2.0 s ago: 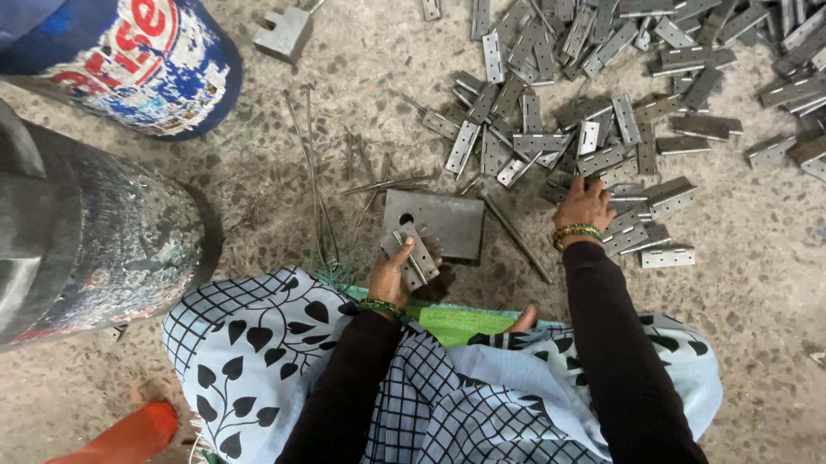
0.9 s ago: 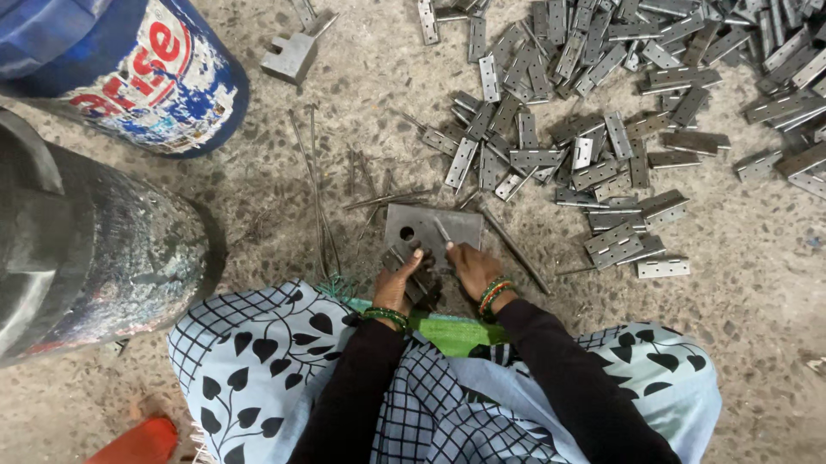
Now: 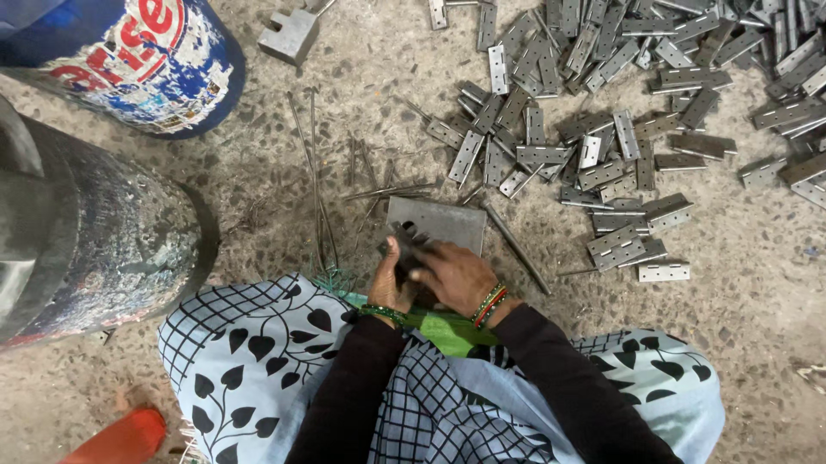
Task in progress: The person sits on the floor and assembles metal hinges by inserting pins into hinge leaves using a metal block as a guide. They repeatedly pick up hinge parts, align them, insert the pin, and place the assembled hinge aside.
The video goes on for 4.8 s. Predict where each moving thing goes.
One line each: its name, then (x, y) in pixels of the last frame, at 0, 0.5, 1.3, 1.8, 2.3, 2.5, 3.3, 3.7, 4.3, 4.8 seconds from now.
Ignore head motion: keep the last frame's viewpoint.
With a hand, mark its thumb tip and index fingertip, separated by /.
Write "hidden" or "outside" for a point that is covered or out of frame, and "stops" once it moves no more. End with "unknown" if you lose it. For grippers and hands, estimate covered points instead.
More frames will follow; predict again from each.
stack of steel hinges: (403, 262) (404, 254) (405, 257) (407, 252) (399, 250) (404, 251) (404, 256) (406, 251) (403, 250) (397, 246)
steel hinge: (542, 156) (524, 164) (460, 208) (434, 240) (410, 243) hidden hidden hidden hidden hidden
steel hinge: hidden hidden (503, 185) (503, 185) (503, 185) (489, 171) (464, 207) (449, 238) hidden hidden
steel hinge: hidden hidden hidden hidden hidden hidden (480, 169) (480, 169) (480, 169) (490, 155)
left hand: (396, 241)/(409, 240) (412, 242)/(417, 240) (415, 246)/(417, 244) (424, 249)/(415, 250) (408, 240)/(415, 236) (412, 244)/(415, 240) (411, 245)/(420, 245) (420, 242)/(416, 239) (398, 240)/(411, 231) (408, 233)/(408, 226)
right hand: (419, 273)/(421, 256) (535, 181)/(550, 159) (471, 238)/(474, 228) (452, 247)/(454, 248) (418, 271)/(417, 247) (485, 179)/(494, 157) (467, 219)/(475, 223) (463, 230)/(472, 234) (465, 191)/(468, 188) (506, 153)/(502, 158)

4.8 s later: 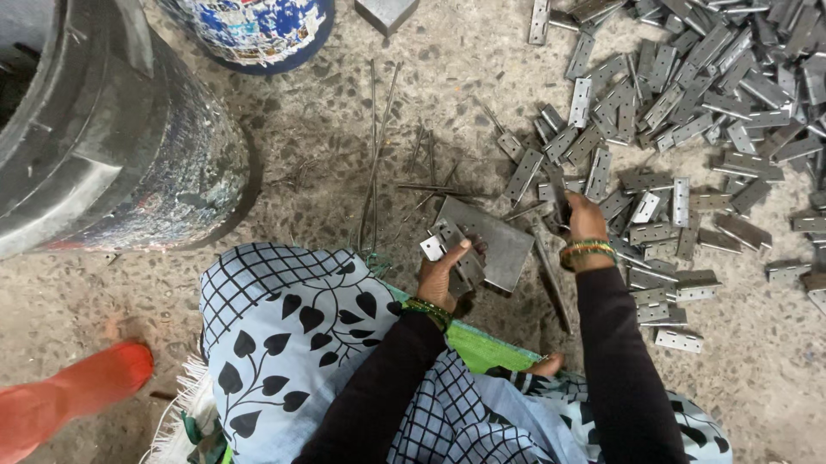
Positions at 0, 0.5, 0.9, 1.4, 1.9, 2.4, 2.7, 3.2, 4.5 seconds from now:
steel hinge: (556, 187) (548, 220) (496, 243) (489, 255) hidden hidden hidden hidden hidden
steel hinge: (580, 215) (580, 215) (580, 215) (580, 215) (580, 215) (574, 218) (507, 236) (487, 256) hidden
steel hinge: (614, 204) (614, 204) (614, 204) (614, 204) (614, 204) (614, 204) (614, 204) (614, 204) (709, 202)
left hand: (469, 244)/(464, 236) (472, 253)/(466, 243) (476, 251)/(456, 252) (475, 254)/(463, 249) (477, 256)/(467, 249) (475, 252)/(459, 246) (474, 253)/(461, 246) (480, 257)/(462, 244) (477, 253)/(469, 251)
right hand: (573, 189)/(563, 192) (534, 252)/(539, 242) (504, 262)/(508, 262) (515, 256)/(515, 250) (549, 227)/(546, 211) (585, 221)/(596, 195) (537, 255)/(529, 225) (494, 278)/(500, 261) (656, 241)/(739, 220)

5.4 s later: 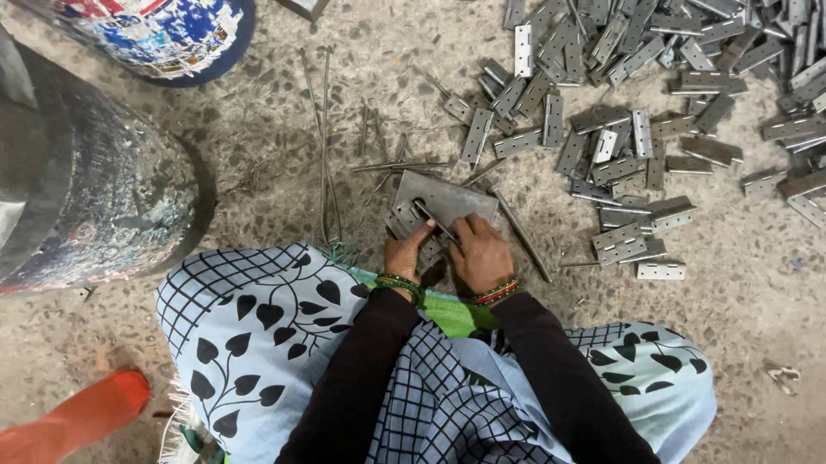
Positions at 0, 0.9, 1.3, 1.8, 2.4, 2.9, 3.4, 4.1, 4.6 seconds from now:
stack of steel hinges: (410, 224) (412, 226) (428, 221) (417, 219) (458, 209) (457, 212) (457, 209) (461, 210) (442, 196)
steel striking rod: (521, 236) (521, 236) (521, 236) (521, 236) (507, 208) (606, 237) (609, 213) (480, 219) (559, 217)
steel hinge: (436, 222) (443, 232) (449, 211) (428, 213) hidden hidden hidden hidden hidden
left hand: (433, 225)/(423, 220) (434, 226)/(426, 222) (444, 223)/(433, 203) (419, 213)/(428, 212) (472, 226)/(470, 192) (468, 226)/(465, 193) (468, 224)/(468, 190) (472, 229)/(469, 191) (453, 199)/(441, 194)
right hand: (453, 248)/(459, 226) (451, 246)/(465, 231) (473, 227)/(473, 223) (435, 265)/(431, 243) (512, 228)/(516, 228) (532, 228)/(555, 194) (551, 252)/(575, 223) (492, 248)/(507, 236) (546, 234)/(551, 238)

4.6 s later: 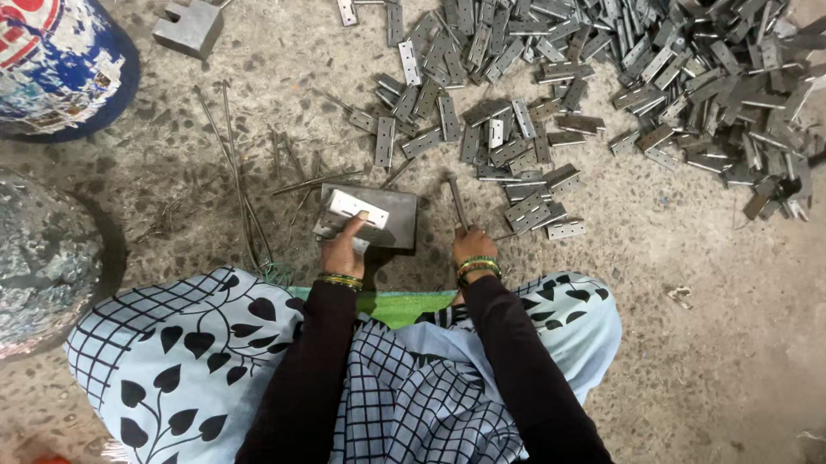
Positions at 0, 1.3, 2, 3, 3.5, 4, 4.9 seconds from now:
steel striking rod: (460, 209) (446, 221) stops
stack of steel hinges: hidden (483, 196) (370, 258) (353, 256) (354, 257) (347, 253) (338, 253)
steel hinge: hidden hidden (492, 161) (393, 211) (378, 245) (376, 237) hidden
left hand: (362, 216)/(354, 215) (388, 256)/(386, 244) (366, 254)/(372, 252) (368, 244)/(369, 243) (366, 244)/(364, 242) (354, 234)/(350, 233) (343, 240)/(348, 238)
right hand: (459, 228)/(466, 232) (475, 204)/(491, 195) (490, 179)/(501, 145) (400, 213)/(401, 217) (376, 254)/(382, 238) (387, 216)/(390, 213) (468, 214)/(481, 191)

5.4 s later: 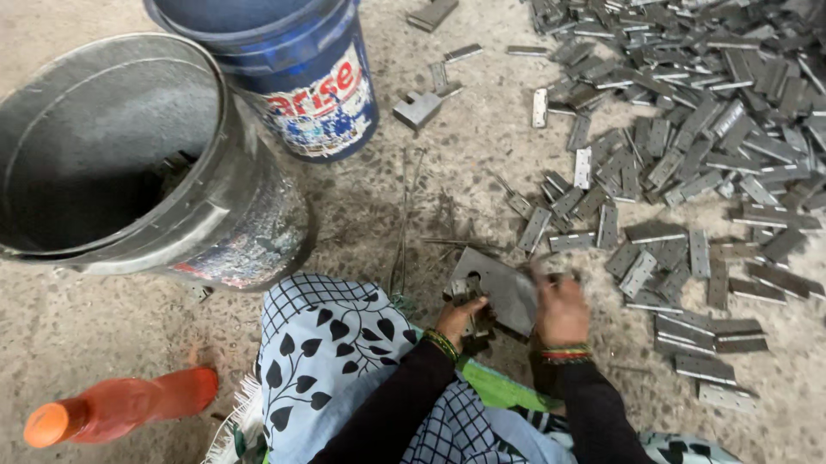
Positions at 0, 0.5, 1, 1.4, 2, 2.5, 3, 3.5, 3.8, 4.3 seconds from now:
stack of steel hinges: (467, 307) (466, 295) (459, 288) (462, 298) (472, 303) (468, 304) (469, 302) (469, 304) (466, 298) (468, 292)
steel hinge: (537, 273) (490, 292) (491, 297) (490, 289) hidden hidden hidden hidden hidden hidden
steel hinge: (638, 273) (638, 273) (638, 273) (638, 273) (638, 273) (638, 273) (637, 244) (594, 252) (528, 269) (505, 289)
left hand: (483, 299)/(487, 300) (487, 299)/(483, 297) (480, 294)/(476, 286) (463, 282)/(462, 288) (480, 295)/(487, 298) (480, 292)/(481, 293) (477, 289)/(483, 290) (482, 294)/(488, 297) (483, 294)/(492, 300) (487, 283)/(477, 286)
right hand: (549, 290)/(539, 263) (490, 312)/(501, 298) (487, 308)/(494, 300) (498, 290)/(502, 287) (669, 333)/(688, 305) (579, 312)/(594, 310) (598, 264)/(626, 249) (594, 265)/(599, 265) (529, 285)/(538, 279) (511, 294)/(518, 294)

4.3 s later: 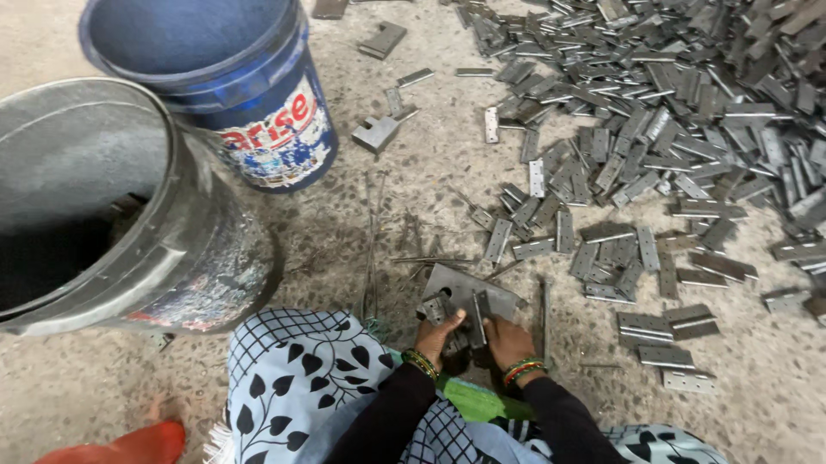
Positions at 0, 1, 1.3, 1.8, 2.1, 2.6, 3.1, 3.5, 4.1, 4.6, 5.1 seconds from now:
brownish steel hinge: (692, 321) (692, 321) (699, 324) (470, 311) hidden hidden hidden hidden hidden hidden hidden
steel hinge: (585, 259) (585, 259) (585, 259) (585, 259) (585, 259) (594, 293) (497, 294) (486, 305) (461, 312) (446, 298) hidden
steel hinge: (609, 293) (609, 293) (609, 293) (609, 293) (609, 293) (609, 293) (609, 293) (609, 293) (609, 293) (609, 293) (558, 301)
left hand: (462, 311)/(452, 314) (457, 324)/(459, 321) (458, 321)/(459, 320) (448, 311)/(460, 309) (447, 311)/(454, 311) (456, 312)/(455, 306) (450, 307)/(451, 302) (455, 307)/(452, 301) (451, 316)/(447, 313) (432, 304)/(443, 302) (442, 312)/(441, 304)
right hand: (486, 320)/(492, 319) (676, 328)/(721, 354) (691, 330)/(708, 346) (453, 348)/(460, 326) (564, 275)/(588, 286) (603, 295)/(621, 295) (500, 299)/(505, 298) (487, 312)/(495, 318) (481, 312)/(479, 313) (449, 342)/(448, 310) (564, 318)/(581, 311)

